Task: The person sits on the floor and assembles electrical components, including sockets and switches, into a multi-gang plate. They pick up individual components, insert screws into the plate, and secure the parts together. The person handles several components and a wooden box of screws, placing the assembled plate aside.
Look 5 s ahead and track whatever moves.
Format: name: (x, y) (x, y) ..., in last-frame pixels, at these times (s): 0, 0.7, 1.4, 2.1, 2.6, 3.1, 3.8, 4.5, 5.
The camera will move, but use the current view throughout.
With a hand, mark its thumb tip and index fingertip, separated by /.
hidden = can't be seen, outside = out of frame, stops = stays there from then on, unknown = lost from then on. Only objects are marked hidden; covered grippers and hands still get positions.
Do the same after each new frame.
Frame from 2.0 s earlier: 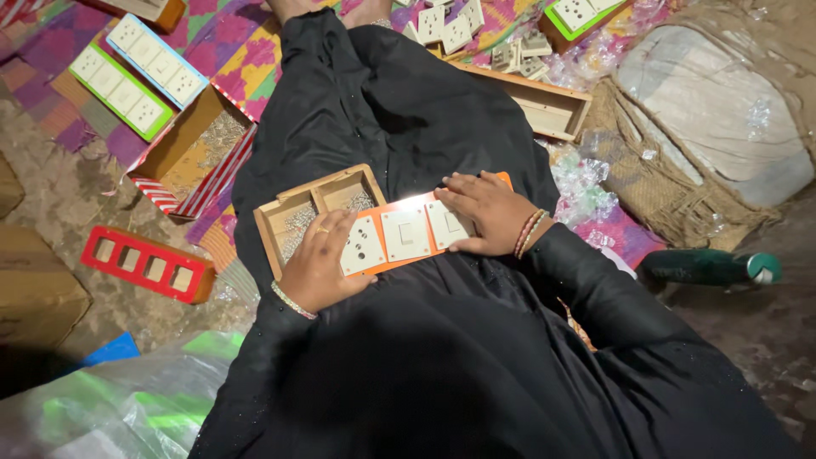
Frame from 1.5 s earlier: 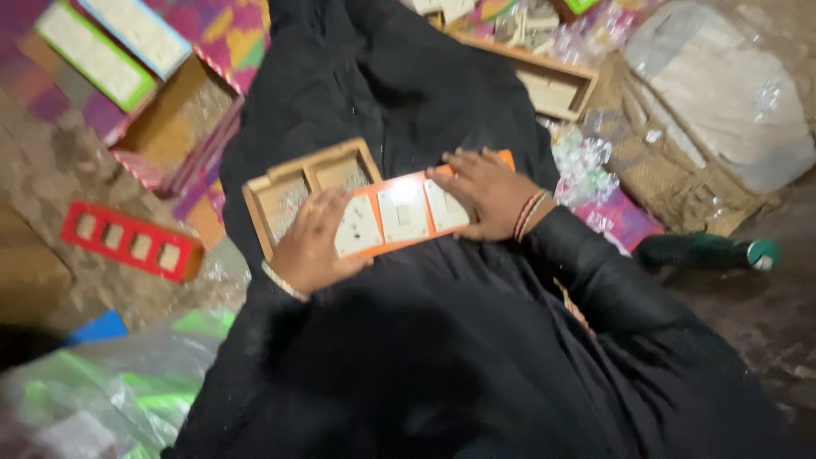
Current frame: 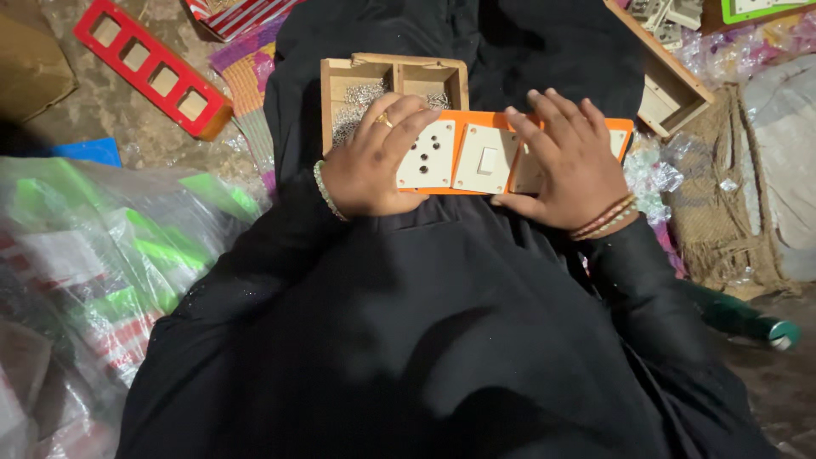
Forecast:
orange plate with white sockets and switches: (513, 156) (509, 154) (520, 165) (518, 88) (527, 89) (527, 86) (530, 81) (538, 111) (533, 102)
left hand: (423, 189)/(434, 108) (420, 194)/(432, 113) (426, 206)/(448, 108) (422, 157)/(408, 65) (434, 166)/(417, 74) (429, 161)/(407, 71) (432, 154)/(407, 71) (449, 164)/(451, 71) (453, 154)/(451, 62)
right hand: (496, 198)/(512, 111) (474, 204)/(484, 111) (481, 197)/(485, 120) (480, 204)/(488, 175) (565, 126)/(538, 89) (547, 128)/(541, 94) (638, 118)/(598, 76) (707, 117)/(666, 49) (692, 102)/(647, 40)

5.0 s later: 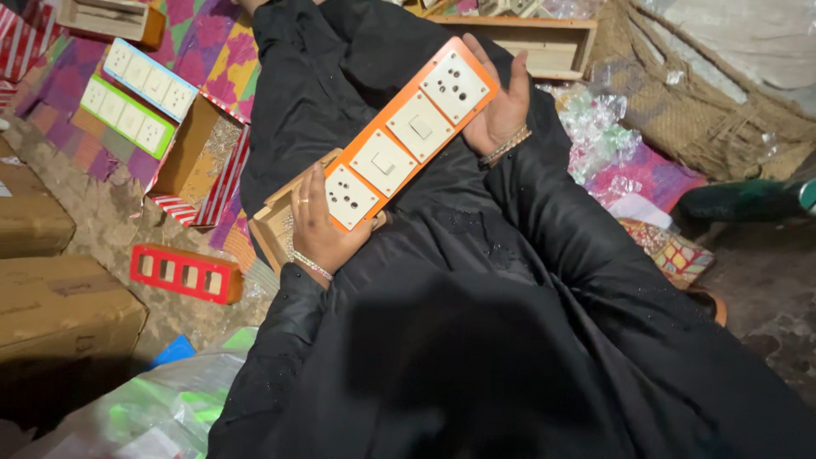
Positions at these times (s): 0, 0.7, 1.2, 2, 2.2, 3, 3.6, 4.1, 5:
orange plate with white sockets and switches: (403, 144) (403, 148) (397, 142) (388, 144) (390, 143) (385, 142) (386, 141) (367, 134) (352, 133)
left hand: (373, 219)/(315, 164) (372, 216)/(317, 168) (375, 214)/(313, 166) (374, 220)/(310, 172) (371, 220)/(308, 172) (368, 219)/(305, 172) (373, 221)/(305, 173) (351, 216)/(278, 178) (346, 213)/(280, 180)
right hand: (530, 56)/(464, 37) (526, 60)/(462, 40) (509, 56)/(443, 51) (480, 50)/(425, 55) (477, 49)/(424, 55) (473, 49)/(424, 55) (473, 47)/(423, 55) (446, 44)/(416, 55) (410, 75)/(392, 51)

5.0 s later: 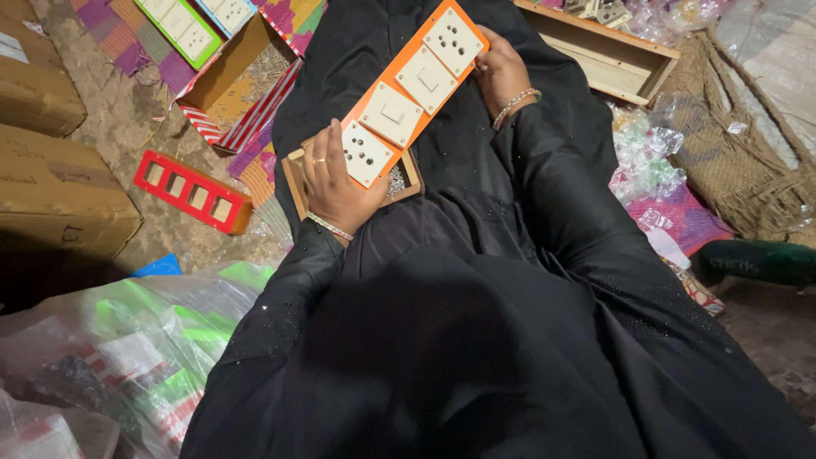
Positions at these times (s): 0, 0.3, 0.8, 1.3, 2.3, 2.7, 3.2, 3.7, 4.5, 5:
orange plate with white sockets and switches: (409, 96) (410, 96) (410, 97) (415, 101) (420, 102) (424, 102) stops
right hand: (479, 54)/(467, 26) (481, 55)/(470, 27) (484, 55)/(472, 25) (494, 55)/(478, 28) (507, 54)/(496, 30) (511, 52)/(503, 37) (518, 53)/(508, 34) stops

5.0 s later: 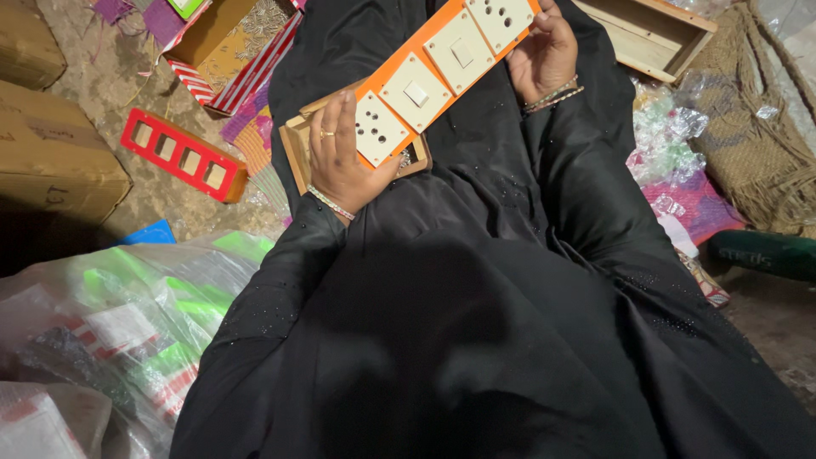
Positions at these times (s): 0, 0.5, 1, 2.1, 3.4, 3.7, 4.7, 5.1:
orange plate with white sockets and switches: (437, 73) (430, 59) (439, 32) (487, 141) (559, 78) (531, 97) (533, 113) (534, 125)
left hand: (395, 154)/(347, 94) (394, 146)/(328, 83) (418, 137)/(337, 77) (410, 181)/(428, 79) unknown
right hand: (543, 17)/outside (552, 21)/outside (461, 56)/(449, 53) (496, 101)/(500, 117) (548, 118)/(570, 33) (521, 143)/(539, 63) (515, 149)/(537, 71) (515, 159)/(540, 84)

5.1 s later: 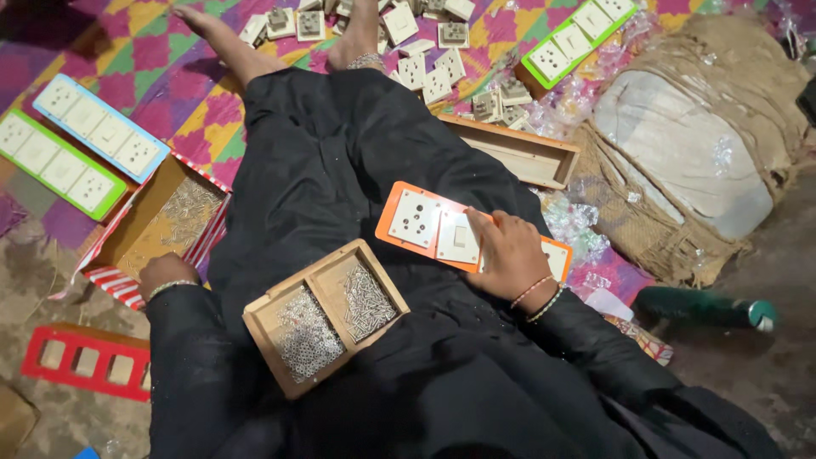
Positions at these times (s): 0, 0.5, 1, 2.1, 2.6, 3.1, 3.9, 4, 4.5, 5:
orange plate with white sockets and switches: (476, 241) (472, 240) (483, 235) (553, 180) (543, 194) (515, 223) (507, 225) (506, 228) (506, 226) (498, 228)
red-and-white striped cardboard box of screws: (159, 227) (187, 256) (227, 294) (202, 309) (245, 343) stops
left hand: (177, 264)/(175, 264) (215, 265)/(210, 270) (255, 302)/(253, 306) (221, 315)/(219, 315) (158, 242)/(152, 245) (417, 209)/(409, 209) (412, 216)/(405, 216) (412, 219)/(405, 220) (405, 242)/(408, 214) (395, 233)/(401, 214)
right hand: (466, 271)/(472, 209) (466, 269)/(467, 208) (476, 269)/(475, 203) (534, 209)/(566, 150) (521, 231)/(545, 166) (500, 259)/(506, 190) (498, 260)/(498, 193) (499, 262)/(498, 193) (491, 260)/(494, 191) (489, 259)/(489, 193)

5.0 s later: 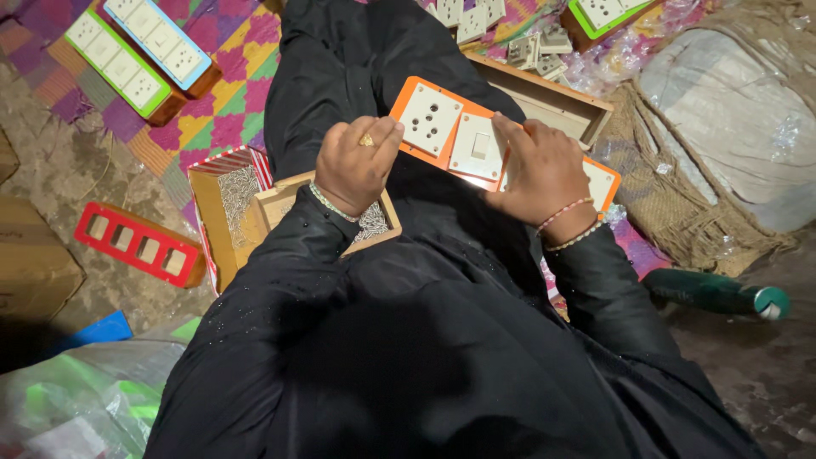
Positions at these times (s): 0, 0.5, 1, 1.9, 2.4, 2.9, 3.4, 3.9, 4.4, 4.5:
orange plate with white sockets and switches: (502, 153) (505, 150) (519, 142) (479, 156) (439, 195) (414, 223) (416, 194) (416, 199) (398, 205) (397, 209)
red-and-white striped cardboard box of screws: (231, 217) (231, 217) (231, 217) (231, 217) (231, 217) (233, 210) (238, 187) (243, 203) stops
left hand: (394, 142)/(401, 121) (395, 160)/(403, 128) (389, 189)/(392, 156) (419, 160)/(408, 143) (205, 193)/(190, 186) (252, 233)/(253, 234) (267, 212)/(267, 207) (279, 184)/(272, 167) (268, 212)/(273, 211) (260, 211)/(263, 211)
right hand: (491, 190)/(501, 116) (492, 187)/(500, 114) (504, 184)/(517, 108) (467, 203)/(476, 128) (439, 226)/(425, 163) (420, 257)/(396, 192) (433, 231)/(405, 168) (435, 234)/(399, 172) (418, 238)/(379, 181) (416, 240)/(375, 187)

